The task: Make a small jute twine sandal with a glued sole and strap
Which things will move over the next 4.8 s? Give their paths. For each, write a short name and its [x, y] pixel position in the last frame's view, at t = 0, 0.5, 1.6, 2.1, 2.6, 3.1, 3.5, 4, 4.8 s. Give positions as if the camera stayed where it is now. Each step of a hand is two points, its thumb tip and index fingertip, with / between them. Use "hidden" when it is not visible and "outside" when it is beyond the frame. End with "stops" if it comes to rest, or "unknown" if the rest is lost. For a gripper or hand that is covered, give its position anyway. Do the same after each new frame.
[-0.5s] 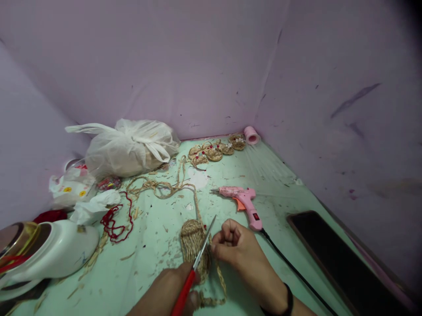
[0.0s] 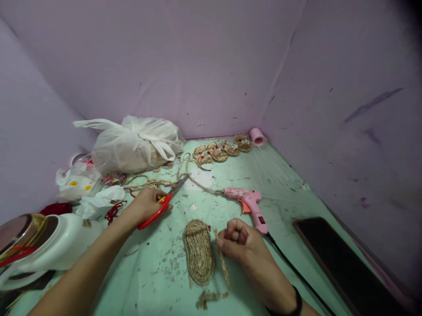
jute sandal sole: [199, 252] [199, 252] [196, 251] [199, 248] [203, 249] [207, 248] [208, 243] [203, 237] [203, 234]
short braided jute strip: [226, 276] [233, 278] hidden hidden [194, 243] [197, 240] [214, 232] [212, 228] [209, 225]
left hand: [172, 206]/[169, 206] [177, 246]/[177, 259] [181, 262]/[187, 257] [180, 258]/[194, 246] [188, 251]/[198, 255] [192, 251]/[199, 255] [188, 242]/[198, 244] [187, 229]/[197, 234] [189, 229]/[197, 234]
right hand: [216, 243]/[230, 238] [214, 243]/[219, 233] [194, 253]/[192, 256] [195, 247]/[191, 249] [198, 243]/[198, 251] [199, 244]/[199, 247] [221, 239]/[222, 228] [215, 235]/[213, 219] [218, 228]/[216, 233]

